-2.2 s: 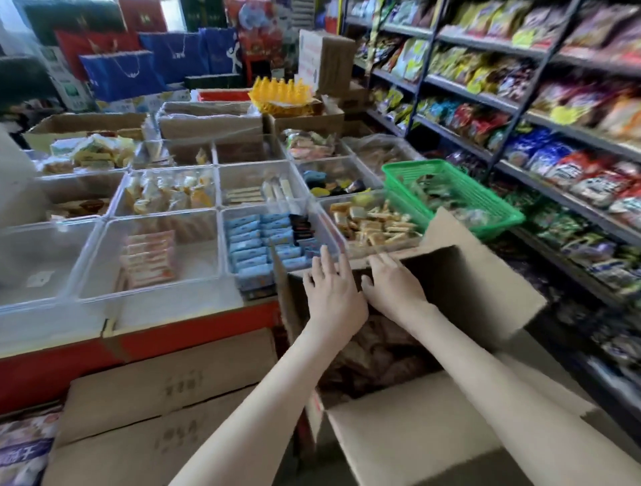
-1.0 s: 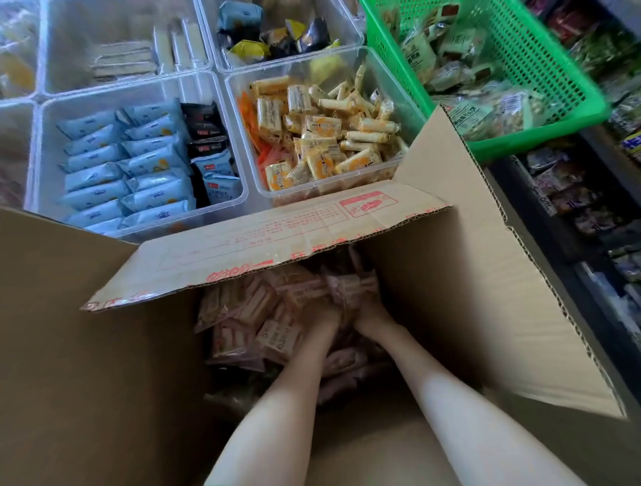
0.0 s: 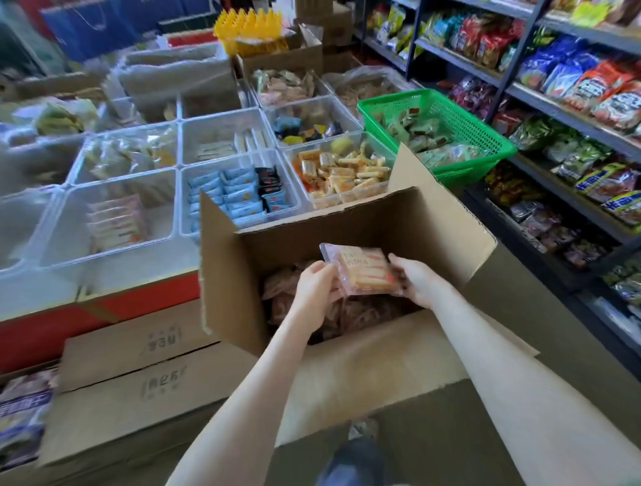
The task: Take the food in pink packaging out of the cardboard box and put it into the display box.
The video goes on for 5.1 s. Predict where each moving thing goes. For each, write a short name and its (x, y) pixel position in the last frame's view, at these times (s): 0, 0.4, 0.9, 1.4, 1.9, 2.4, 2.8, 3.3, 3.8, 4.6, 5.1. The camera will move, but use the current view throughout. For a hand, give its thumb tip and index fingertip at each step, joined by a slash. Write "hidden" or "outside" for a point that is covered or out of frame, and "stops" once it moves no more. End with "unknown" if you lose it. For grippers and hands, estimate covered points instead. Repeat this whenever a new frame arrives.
pink strawberry toast packet: (363, 270) (273, 263) (73, 274) (79, 225) (124, 246) (114, 238) stops
pink strawberry toast packet: hidden hidden hidden hidden hidden hidden hidden hidden (335, 266) (344, 268) (357, 259)
left hand: (335, 272)/(340, 272) (201, 265)/(212, 279) outside outside/(8, 226) (85, 237)/(94, 238) (84, 233)/(79, 232) (102, 188)/(106, 181) (307, 207)/(304, 190) (331, 280)/(326, 254) (332, 276)/(333, 283) (373, 284)/(370, 286)
right hand: (386, 256)/(378, 269) (305, 241)/(300, 244) (81, 247)/(66, 250) (87, 206)/(86, 208) (134, 233)/(132, 237) (128, 223)/(139, 215) (121, 179)/(132, 165) (324, 224)/(323, 215) (361, 272)/(358, 254) (343, 265)/(339, 270) (381, 255)/(367, 261)

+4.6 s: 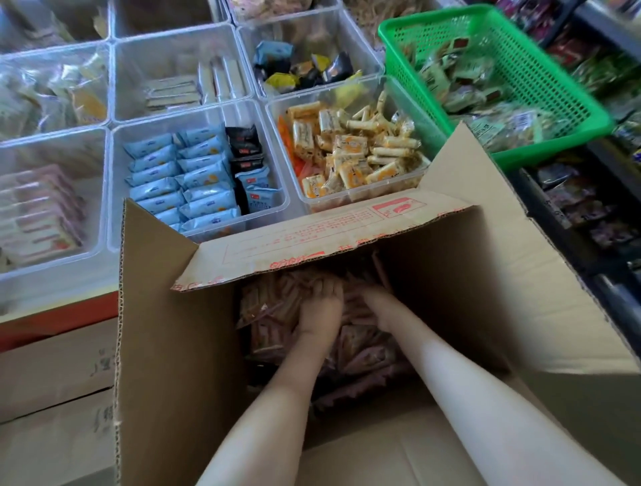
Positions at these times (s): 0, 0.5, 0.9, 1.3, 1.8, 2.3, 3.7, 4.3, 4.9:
pink strawberry toast packet: (350, 301) (371, 320) (331, 422) outside outside outside (18, 259) (21, 254) (21, 254)
left hand: (333, 308)/(333, 312) (402, 384)/(394, 377) (225, 416)/(199, 375) outside outside outside outside/(0, 257) outside (310, 369)/(291, 324)
right hand: (347, 286)/(342, 288) (410, 308)/(386, 309) (426, 363)/(365, 375) outside outside outside (22, 211)/(29, 245) outside (341, 342)/(348, 292)

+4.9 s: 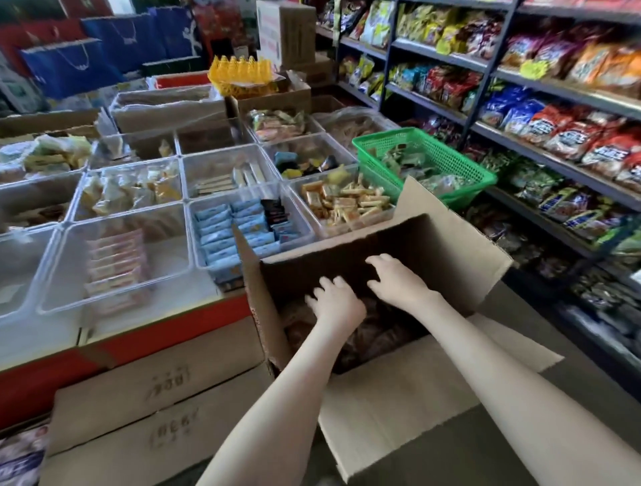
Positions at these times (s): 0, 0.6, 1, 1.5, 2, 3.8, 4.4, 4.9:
pink strawberry toast packet: hidden (340, 336) (340, 332) (333, 298) (197, 283) (128, 301) (120, 297) (120, 297)
left hand: (352, 298)/(335, 282) (329, 333)/(320, 340) (323, 333)/(325, 334) (313, 293)/(320, 292) (101, 294)/(110, 297) (81, 293)/(91, 293) (179, 227)/(161, 203) (358, 303)/(338, 265)
right hand: (367, 280)/(366, 257) (373, 321)/(369, 314) (365, 319)/(361, 317) (356, 278)/(352, 274) (222, 254)/(214, 258) (141, 279)/(135, 284) (187, 216)/(194, 187) (376, 296)/(382, 261)

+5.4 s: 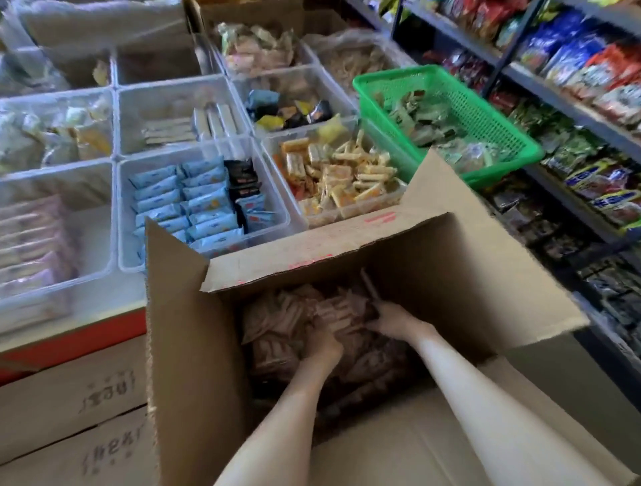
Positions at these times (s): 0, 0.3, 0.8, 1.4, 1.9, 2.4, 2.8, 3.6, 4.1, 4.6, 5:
pink strawberry toast packet: (339, 313) (336, 312) (345, 309) (312, 336) outside outside outside (16, 300) (5, 300) (18, 294) (18, 294)
left hand: (338, 334)/(321, 317) (333, 319)/(328, 318) (313, 298)/(330, 308) (226, 325)/(259, 305) outside outside outside outside outside outside (129, 293)/(132, 253)
right hand: (353, 324)/(351, 294) (345, 311)/(344, 304) (357, 285)/(354, 290) (370, 304)/(344, 310) outside outside (41, 279)/(31, 281) (49, 291)/(56, 279) (34, 289)/(37, 272) outside/(6, 219) (127, 254)/(139, 197)

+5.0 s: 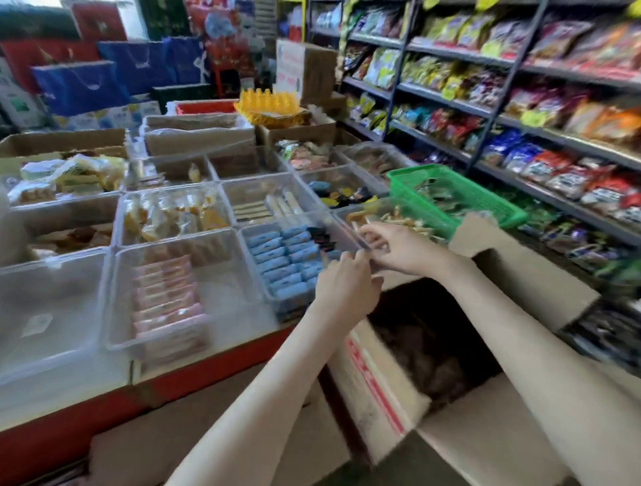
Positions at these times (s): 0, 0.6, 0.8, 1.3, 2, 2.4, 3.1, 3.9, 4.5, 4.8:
pink strawberry toast packet: hidden hidden (443, 358) (445, 358) (453, 295) (297, 278) (195, 221) (212, 254) (212, 258) (209, 258)
left hand: (378, 273)/(363, 258) (452, 348)/(443, 341) (437, 352)/(434, 356) (448, 351)/(442, 356) (431, 293)/(444, 301) (230, 303)/(259, 313) (151, 236)/(155, 221) (193, 253)/(192, 256) (196, 259)/(193, 252) (194, 259)/(193, 242)
right hand: (362, 258)/(357, 231) (482, 348)/(468, 335) (461, 349)/(459, 358) (458, 341)/(460, 346) (486, 264)/(468, 270) (337, 247)/(346, 251) (229, 203)/(231, 204) (234, 237)/(235, 236) (221, 257)/(229, 227) (221, 263)/(219, 237)

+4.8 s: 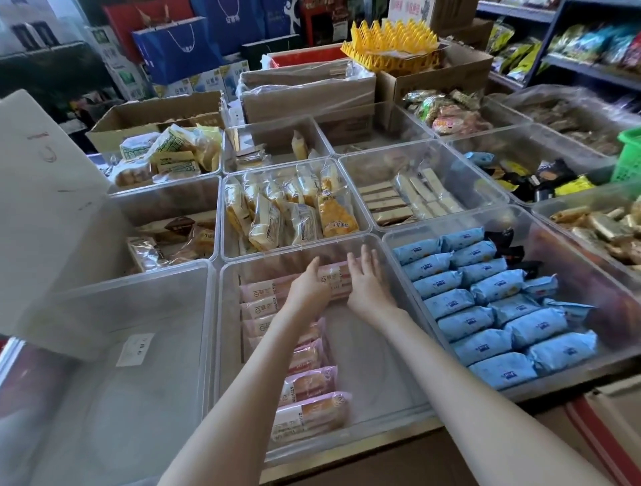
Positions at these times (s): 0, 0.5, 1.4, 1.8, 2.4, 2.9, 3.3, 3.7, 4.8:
pink strawberry toast packet: hidden hidden hidden hidden outside outside hidden (497, 416) (345, 289)
left hand: (322, 288)/(316, 255) (623, 344)/(558, 254) outside outside outside outside unknown
right hand: (357, 291)/(352, 248) (634, 347)/(610, 253) outside outside outside outside unknown

